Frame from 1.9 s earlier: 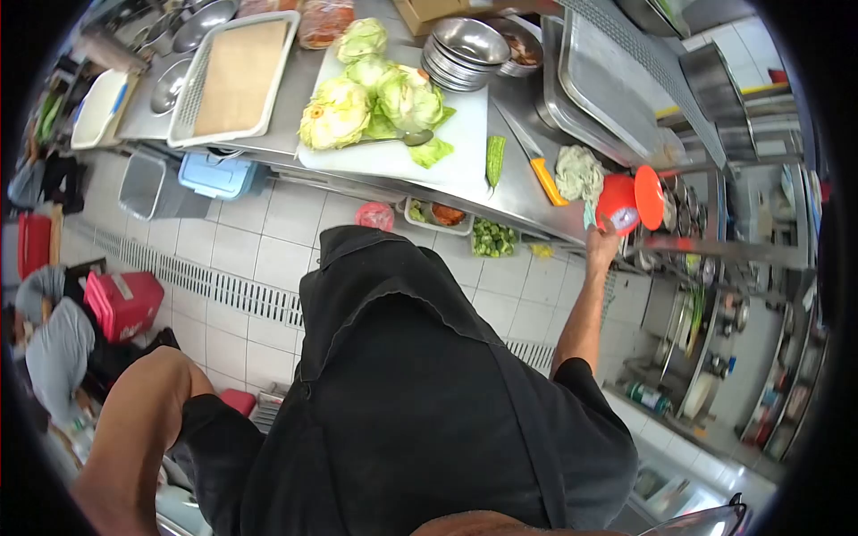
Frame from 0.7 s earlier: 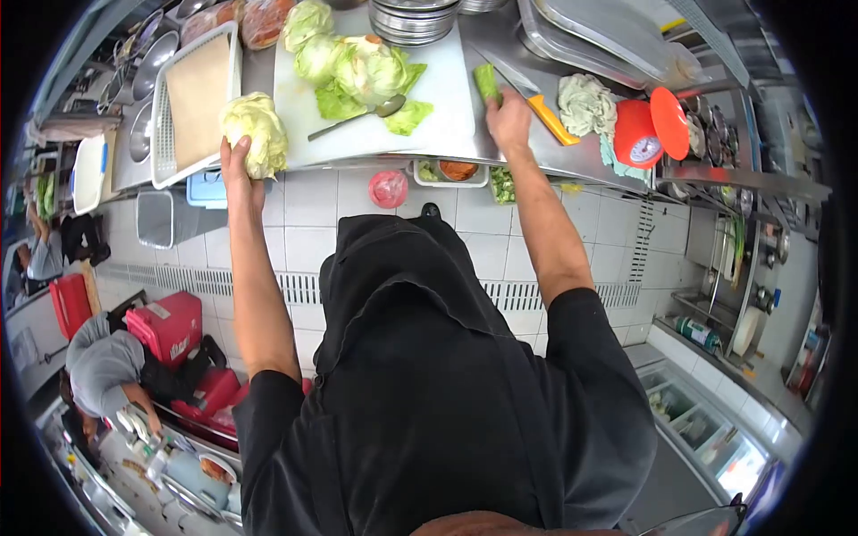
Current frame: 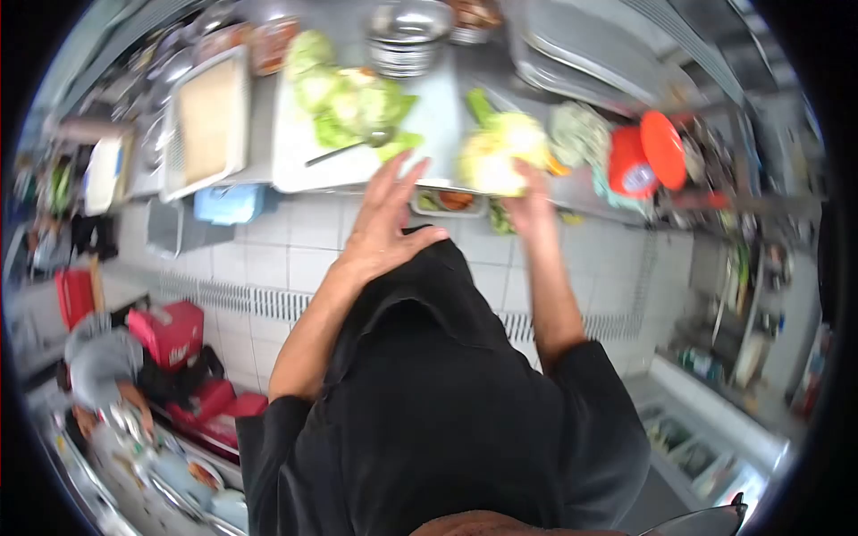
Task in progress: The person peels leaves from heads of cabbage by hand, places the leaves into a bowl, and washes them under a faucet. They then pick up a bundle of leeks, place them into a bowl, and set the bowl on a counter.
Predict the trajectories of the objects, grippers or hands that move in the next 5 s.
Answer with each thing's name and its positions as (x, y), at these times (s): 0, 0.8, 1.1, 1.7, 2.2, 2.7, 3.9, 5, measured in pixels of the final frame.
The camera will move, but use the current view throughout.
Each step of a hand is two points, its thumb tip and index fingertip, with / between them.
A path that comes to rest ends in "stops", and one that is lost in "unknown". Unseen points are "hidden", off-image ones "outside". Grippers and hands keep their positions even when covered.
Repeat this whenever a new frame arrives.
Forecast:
pale yellow-green ruffled cabbage head: (504, 153) (561, 127) stops
large green cabbage head: (367, 103) (367, 103) (367, 103) (367, 103) (367, 103) (359, 110) (370, 117) (325, 77)
left hand: (440, 236)/(423, 161) (349, 331)/(354, 329) (223, 257)/(199, 251) (242, 131)/(240, 112) (315, 91)/(318, 76) (344, 108)/(348, 79) (355, 110)/(355, 91) (293, 102)/(286, 75)
right hand: (514, 162)/(511, 150) (593, 126)/(586, 142) (589, 170)/(589, 175) (403, 321)/(402, 330) (397, 219)/(414, 219) (353, 132)/(372, 99) (397, 101)/(404, 103) (417, 100)/(456, 81)

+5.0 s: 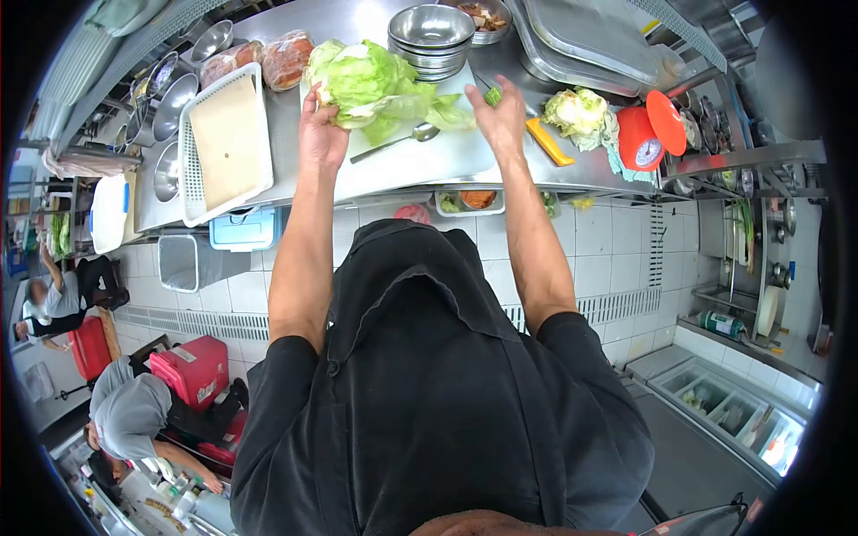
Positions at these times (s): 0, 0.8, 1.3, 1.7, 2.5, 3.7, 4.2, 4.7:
large green cabbage head: (359, 83) (345, 89) (350, 84) (340, 87) (339, 101) (367, 85) (362, 101) (367, 92)
loose green cabbage leaf: hidden hidden hidden hidden (434, 104) (460, 101) hidden hidden
left hand: (336, 107)/(324, 81) (318, 85)/(331, 81) (309, 86)/(341, 68) (316, 86)/(334, 74) (310, 101)/(327, 83) (332, 85)/(326, 66) (318, 91)/(353, 85) (341, 102)/(352, 88)
right hand: (457, 100)/(486, 80) (440, 101)/(443, 81) (385, 119)/(390, 76) (370, 100)/(382, 77) (465, 81)/(477, 78) (381, 94)/(389, 73) (387, 127)/(382, 110) (450, 102)/(445, 80)

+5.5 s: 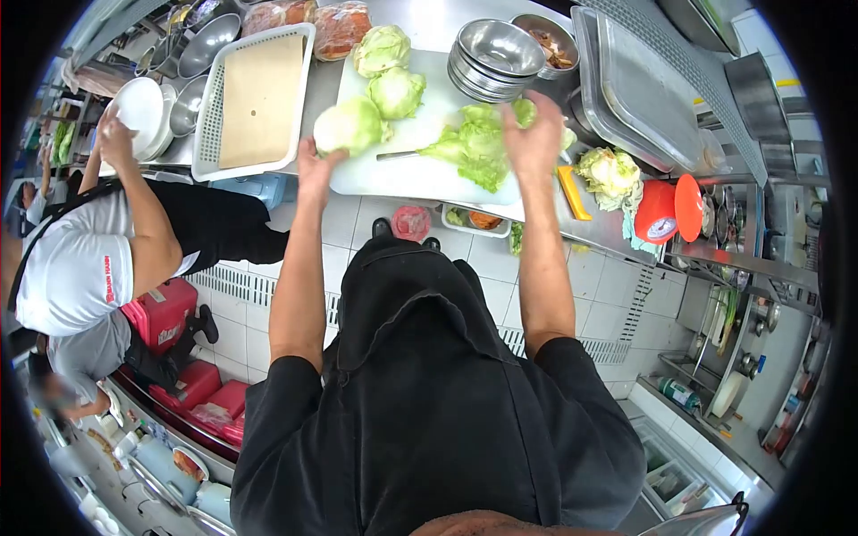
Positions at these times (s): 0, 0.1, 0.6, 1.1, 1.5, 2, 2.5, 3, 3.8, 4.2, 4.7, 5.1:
small round green cabbage head: (397, 92) (397, 92) (431, 98) (441, 131) (418, 115) stops
pale green leafy cabbage head: (382, 51) (382, 51) (382, 51) (382, 51) (406, 53) (373, 36) (531, 144) (570, 168) (580, 176) (581, 185) (579, 179) (590, 174)
loose green cabbage leaf: (526, 115) (540, 136) (540, 136) (540, 136) (540, 136) (540, 136) (540, 136) hidden hidden hidden hidden hidden
left hand: (340, 150)/(320, 130) (349, 155)/(323, 135) (350, 166)/(309, 139) (449, 133)/(429, 102) (429, 73)/(401, 42) (376, 36)/(350, 26) (522, 170)/(492, 105) (562, 167)/(548, 129) (574, 169)/(567, 130) (575, 171)/(569, 146) (550, 149)/(542, 148) (552, 151)/(544, 151)
right hand: (499, 109)/(526, 95) (435, 101)/(465, 85) (436, 119)/(456, 83) (478, 202)/(495, 148) (557, 253)/(558, 233) (565, 253)/(568, 234) (558, 150)/(528, 121) (590, 163)/(558, 149) (589, 179)/(579, 162) (587, 191)/(585, 163) (604, 184)/(593, 160) (587, 173)/(600, 164)

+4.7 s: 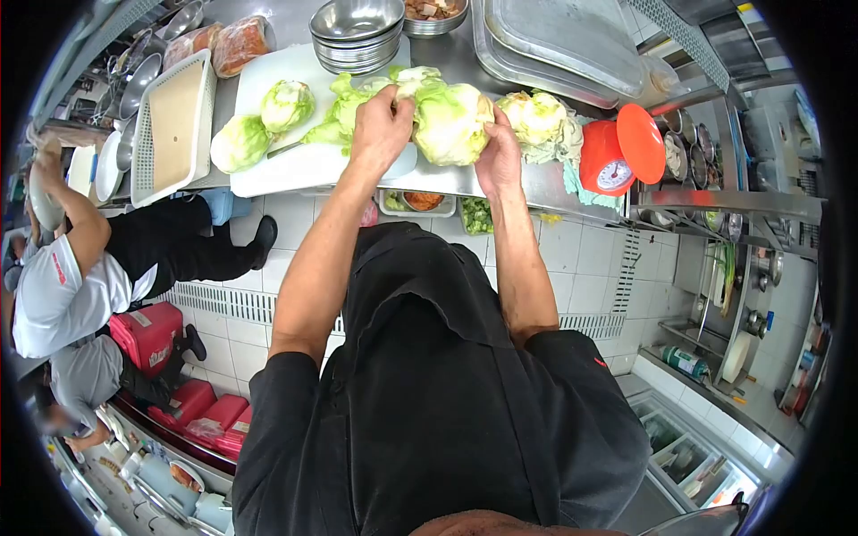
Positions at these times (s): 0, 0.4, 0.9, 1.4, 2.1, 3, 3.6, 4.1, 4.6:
pale green leafy cabbage head: (452, 123) (464, 114) (482, 111) (456, 108) (496, 106) (490, 96) (472, 106) (469, 123) (493, 132)
left hand: (409, 100)/(406, 102) (405, 99)/(402, 103) (362, 75)/(366, 76) (423, 95)/(409, 86) (382, 75)/(365, 64) (441, 74)/(434, 63) (427, 103)/(420, 76) (421, 104)/(420, 85) (401, 87)/(381, 40)
right hand: (490, 121)/(479, 101) (461, 114)/(496, 104) (515, 120)/(490, 94) (460, 117)/(475, 103) (505, 128)/(515, 100) (487, 121)/(514, 92) (477, 125)/(479, 88) (498, 144)/(476, 92) (518, 168)/(501, 106)

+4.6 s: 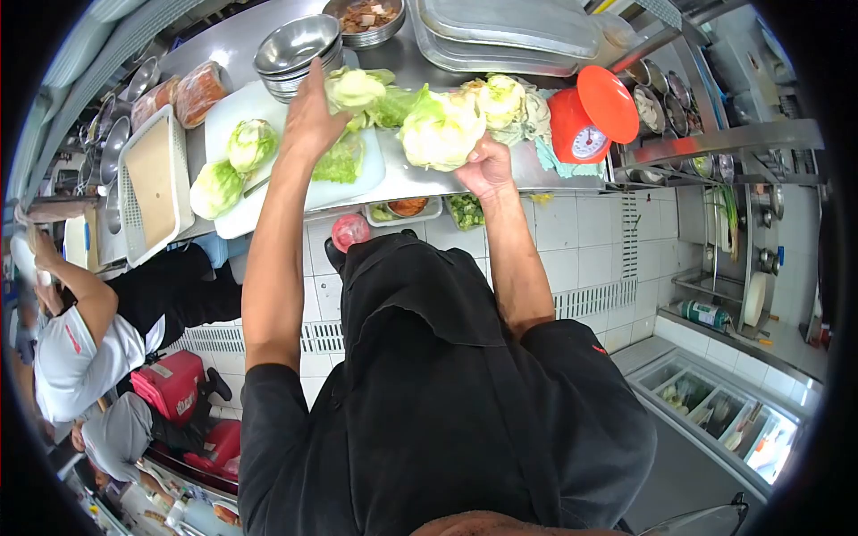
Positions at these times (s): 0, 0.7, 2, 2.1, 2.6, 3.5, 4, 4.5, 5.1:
pale yellow-green ruffled cabbage head: (496, 102) (484, 103) (342, 100) (324, 102) (278, 114) (310, 108) (305, 117) (304, 120) (320, 108)
pale green leafy cabbage head: (441, 129) (421, 157) (402, 167) stops
left hand: (348, 105)/(319, 64) (430, 175)/(406, 132) (364, 106)/(322, 84) (348, 108)/(301, 92) (282, 123)/(263, 110) (351, 130)/(269, 86) (335, 127)/(277, 98) (331, 140)/(277, 99) (333, 112)/(287, 96)
right hand: (477, 158)/(449, 100) (497, 95)/(518, 103) (389, 62)/(399, 54) (372, 71)/(386, 59) (387, 91)/(401, 67) (341, 109)/(351, 67) (367, 75)/(367, 72) (374, 74)/(367, 79) (377, 83)/(366, 86)

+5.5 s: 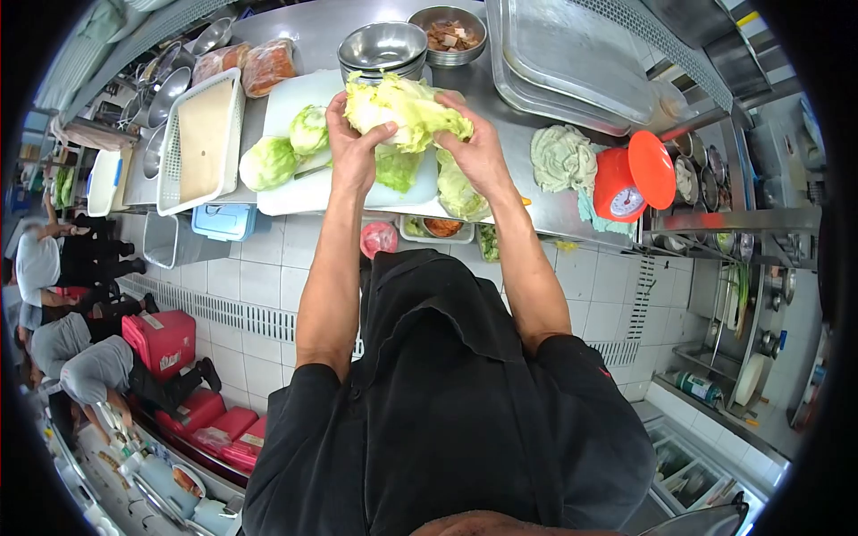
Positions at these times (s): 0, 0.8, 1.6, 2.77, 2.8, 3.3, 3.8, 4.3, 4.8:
pale yellow-green ruffled cabbage head: (398, 113) (388, 111) (395, 119) (486, 105) (486, 102) (451, 111) (436, 107) (433, 109) (426, 95)
left hand: (396, 124)/(354, 92) (393, 131)/(360, 79) (394, 133)/(361, 89) (485, 127)/(459, 73) (488, 124)/(456, 70) (471, 122)/(426, 80) (444, 124)/(426, 70) (438, 120)/(408, 73) (434, 105)/(387, 68)
right hand: (435, 130)/(434, 102) (455, 95)/(454, 81) (445, 104)/(435, 97) (511, 106)/(496, 96) (517, 105)/(502, 97) (498, 109)/(498, 98) (478, 108)/(478, 97) (482, 106)/(475, 99) (464, 112)/(469, 98)

